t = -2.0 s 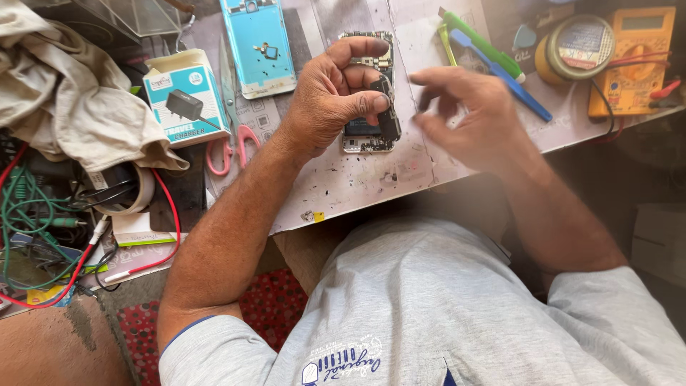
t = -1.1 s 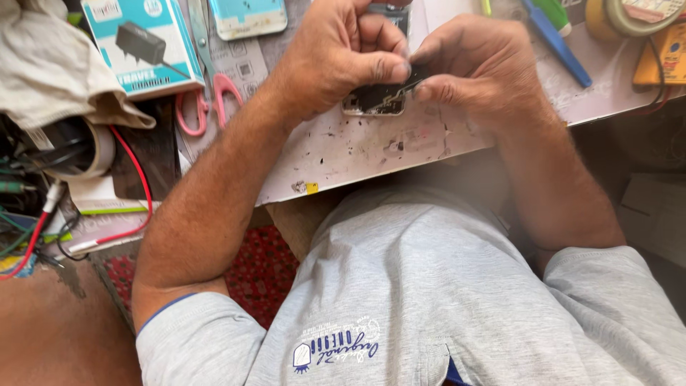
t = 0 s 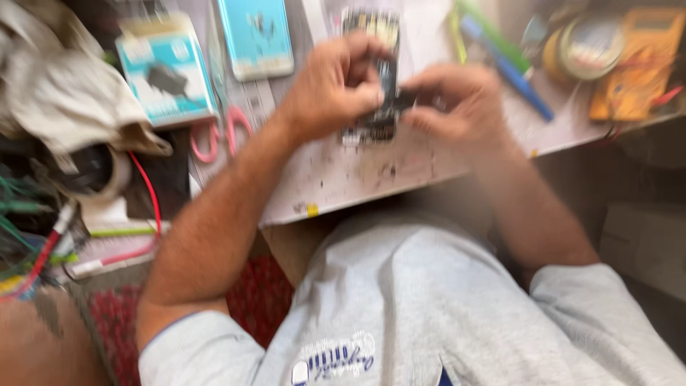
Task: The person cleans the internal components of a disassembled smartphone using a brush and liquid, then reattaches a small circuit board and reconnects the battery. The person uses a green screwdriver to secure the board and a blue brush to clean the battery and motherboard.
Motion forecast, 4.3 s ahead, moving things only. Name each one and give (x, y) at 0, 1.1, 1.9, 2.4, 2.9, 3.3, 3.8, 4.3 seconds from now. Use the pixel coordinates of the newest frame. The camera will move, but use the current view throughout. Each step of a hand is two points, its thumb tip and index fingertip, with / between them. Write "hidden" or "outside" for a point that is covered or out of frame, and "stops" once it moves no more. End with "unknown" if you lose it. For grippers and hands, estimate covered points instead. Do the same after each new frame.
opened smartphone with exposed battery: (370, 77) (370, 77) (367, 74) (367, 82) (369, 89) (367, 111) (362, 105) (365, 105)
small black circuit board module: (392, 104) (393, 112) (391, 159) (397, 159) (393, 149) (394, 157) (379, 152) (371, 149)
left hand: (371, 96)/(386, 64) (379, 81)/(326, 42) (385, 98)/(333, 32) (382, 103)/(332, 48) (352, 99)/(349, 64) (353, 113)/(354, 81) (353, 112)/(356, 76) (354, 110)/(351, 64)
right hand: (407, 118)/(406, 91) (407, 126)/(413, 105) (410, 170)/(405, 146) (409, 173)/(409, 147) (411, 161)/(408, 139) (409, 163)/(413, 150) (397, 163)/(399, 144) (389, 163)/(392, 142)

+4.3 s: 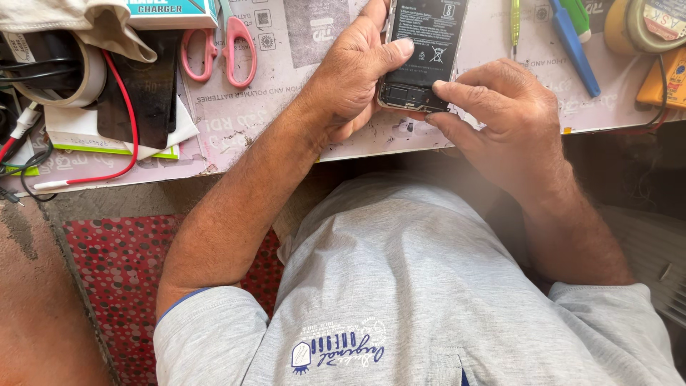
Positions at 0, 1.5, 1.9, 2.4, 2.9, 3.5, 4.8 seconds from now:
opened smartphone with exposed battery: (423, 38) (435, 25) (439, 26) (450, 17) (421, 23) (426, 32) (437, 14)
small black circuit board module: (414, 96) (430, 91) (430, 91) (433, 85) (399, 84) (399, 89) (415, 65)
left hand: (409, 42)/outside (425, 91)/(432, 5) (433, 93)/(436, 8) (434, 74)/(435, 30) (405, 71)/(393, 38) (383, 59)/(363, 38) (405, 134)/(410, 78)
right hand: (430, 117)/(442, 91) (453, 112)/(479, 37) (448, 109)/(487, 26) (456, 91)/(477, 21) (439, 103)/(445, 85) (428, 114)/(427, 97) (501, 53)/(508, 28)

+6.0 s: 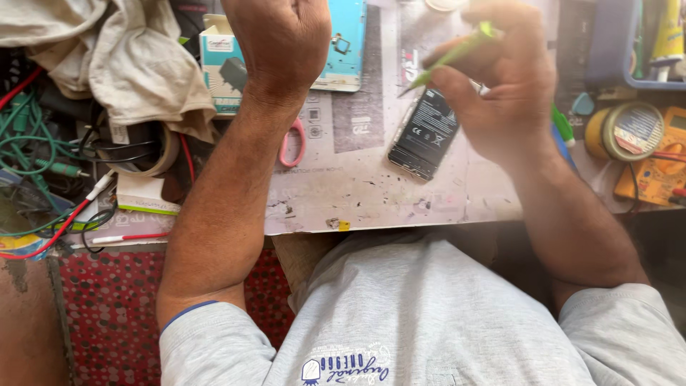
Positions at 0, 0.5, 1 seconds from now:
thin lime-green screwdriver: (450, 56) (385, 33) (380, 37)
right hand: (442, 72)/(471, 32) (385, 40)/(407, 6) (378, 46)/(390, 3)

